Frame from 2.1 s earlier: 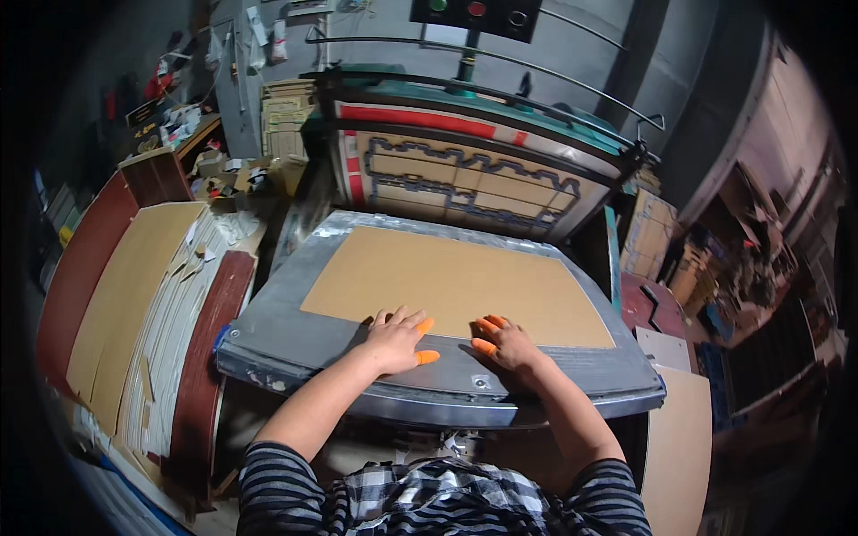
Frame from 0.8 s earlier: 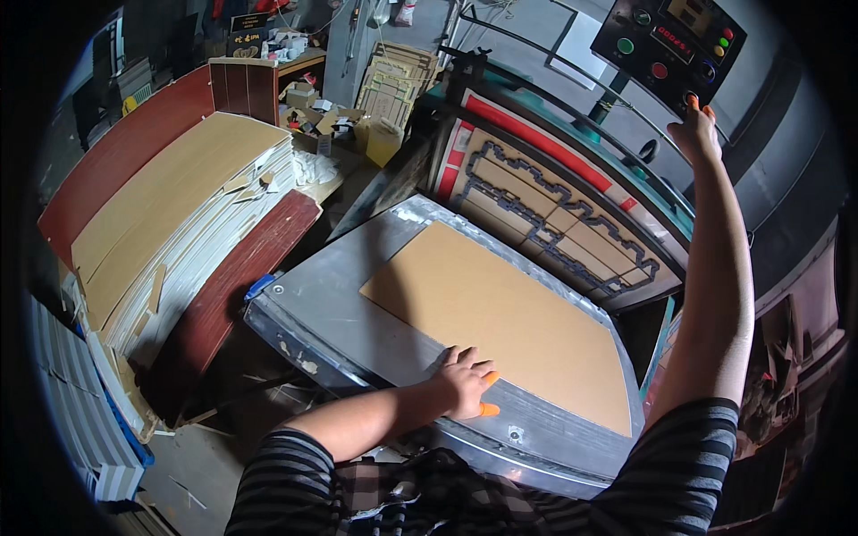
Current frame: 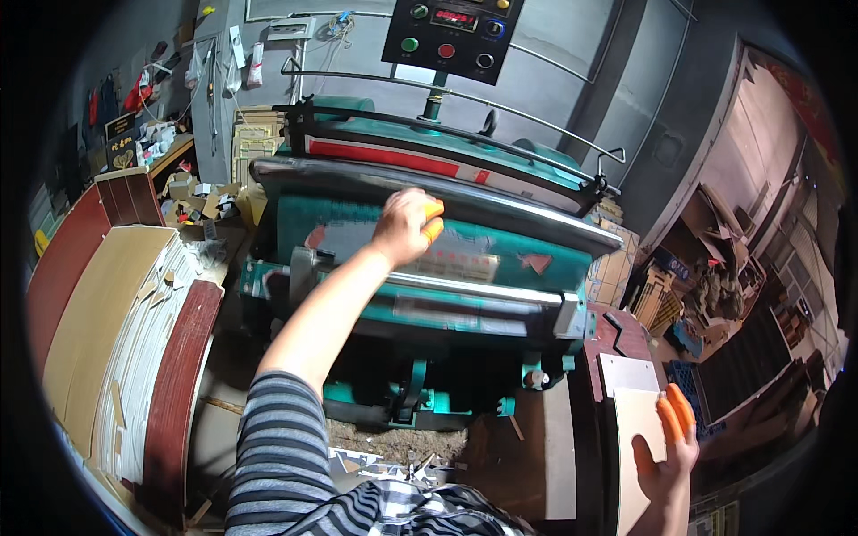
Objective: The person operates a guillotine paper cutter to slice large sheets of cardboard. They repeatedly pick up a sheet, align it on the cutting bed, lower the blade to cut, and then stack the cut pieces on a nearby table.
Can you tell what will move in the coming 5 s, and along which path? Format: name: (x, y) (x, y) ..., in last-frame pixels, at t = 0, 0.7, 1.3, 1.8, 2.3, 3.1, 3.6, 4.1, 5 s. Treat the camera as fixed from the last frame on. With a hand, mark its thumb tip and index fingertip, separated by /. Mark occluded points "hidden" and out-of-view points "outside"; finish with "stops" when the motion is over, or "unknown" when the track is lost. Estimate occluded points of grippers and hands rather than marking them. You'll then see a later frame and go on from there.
large brown cardboard sheet: hidden hidden hidden (422, 381) (381, 373) (65, 354) (97, 324) stops
large brown cardboard sheet: (646, 456) (646, 456) (646, 456) (646, 456) (646, 456) hidden hidden (659, 487) (530, 383)
left hand: (438, 226)/(440, 212) (470, 347)/(473, 334) (434, 272)/(418, 235) (397, 474)/(391, 433) (250, 381)/(256, 371) (93, 428)/(86, 416) (105, 395)/(90, 377) (361, 347)/(377, 320) (426, 394)/(411, 358)
right hand: (638, 438)/(658, 406) (585, 452)/(597, 436) (618, 474)/(628, 463) (512, 436)/(521, 397) (471, 428)/(463, 414) (137, 359)/(126, 340) (491, 434)/(501, 417) (605, 508)/(631, 503) (525, 409)/(526, 392)

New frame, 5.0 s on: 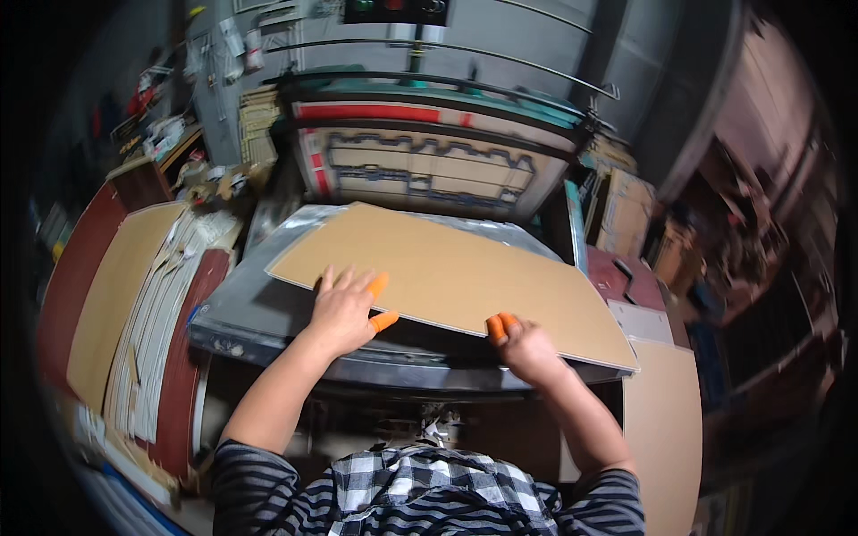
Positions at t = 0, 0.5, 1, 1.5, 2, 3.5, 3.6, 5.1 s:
large brown cardboard sheet: (449, 277) (377, 288) (373, 299) (382, 257) (372, 258) (382, 249) (382, 249) hidden
left hand: (392, 320)/(380, 285) (339, 342)/(326, 319) (317, 378)/(309, 344) (296, 345)/(291, 308) (300, 313)/(302, 293) (361, 318)/(349, 289) (376, 323)/(365, 294) (398, 146)/(392, 134)
right hand: (502, 342)/(502, 324) (453, 355)/(469, 326) (491, 403)/(486, 375) (516, 322)/(500, 297) (480, 312)/(473, 307) (463, 304)/(476, 301) (460, 300)/(473, 298) (605, 376)/(622, 344)

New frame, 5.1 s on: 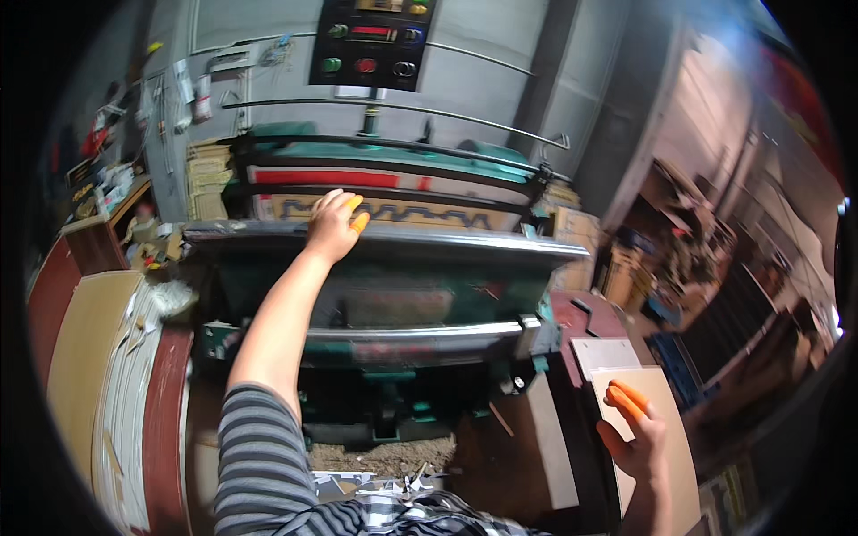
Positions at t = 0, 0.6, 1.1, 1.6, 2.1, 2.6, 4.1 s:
large brown cardboard sheet: hidden hidden hidden (405, 340) (369, 413) (211, 380) (86, 369)
left hand: (372, 222)/(366, 209) (456, 402)/(459, 391) (440, 290)/(444, 262) (350, 335)/(326, 301) (335, 484)/(341, 457) (123, 388)/(131, 377) (225, 353)/(228, 321)
right hand: (603, 425)/(615, 397) (562, 453)/(569, 441) (580, 460)/(589, 446) (589, 457)/(595, 443) (490, 461)/(485, 412) (357, 410)/(331, 387) (606, 483)/(636, 471)

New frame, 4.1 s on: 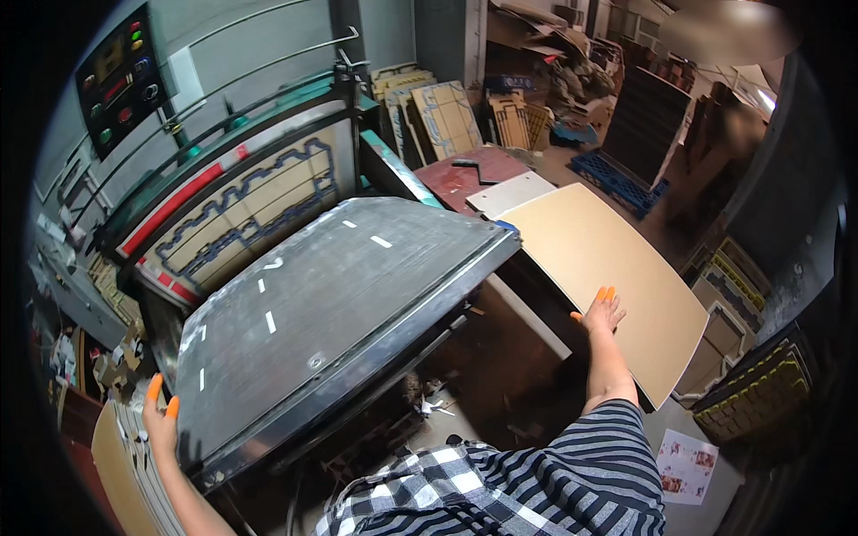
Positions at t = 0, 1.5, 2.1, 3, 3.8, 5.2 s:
large brown cardboard sheet: (614, 275) (263, 322) (270, 302) (258, 308) (258, 308) (278, 274)
left hand: (172, 407)/(158, 381) (255, 399)/(236, 388) (257, 378)/(237, 366) (306, 366)/(283, 351) (225, 230)/(218, 221) (240, 288)/(212, 274)
right hand: (576, 316)/(601, 290) (357, 340)/(355, 306) (330, 329)/(339, 303) (178, 100)/(175, 86) (556, 286)/(554, 263) (526, 309)/(528, 296)

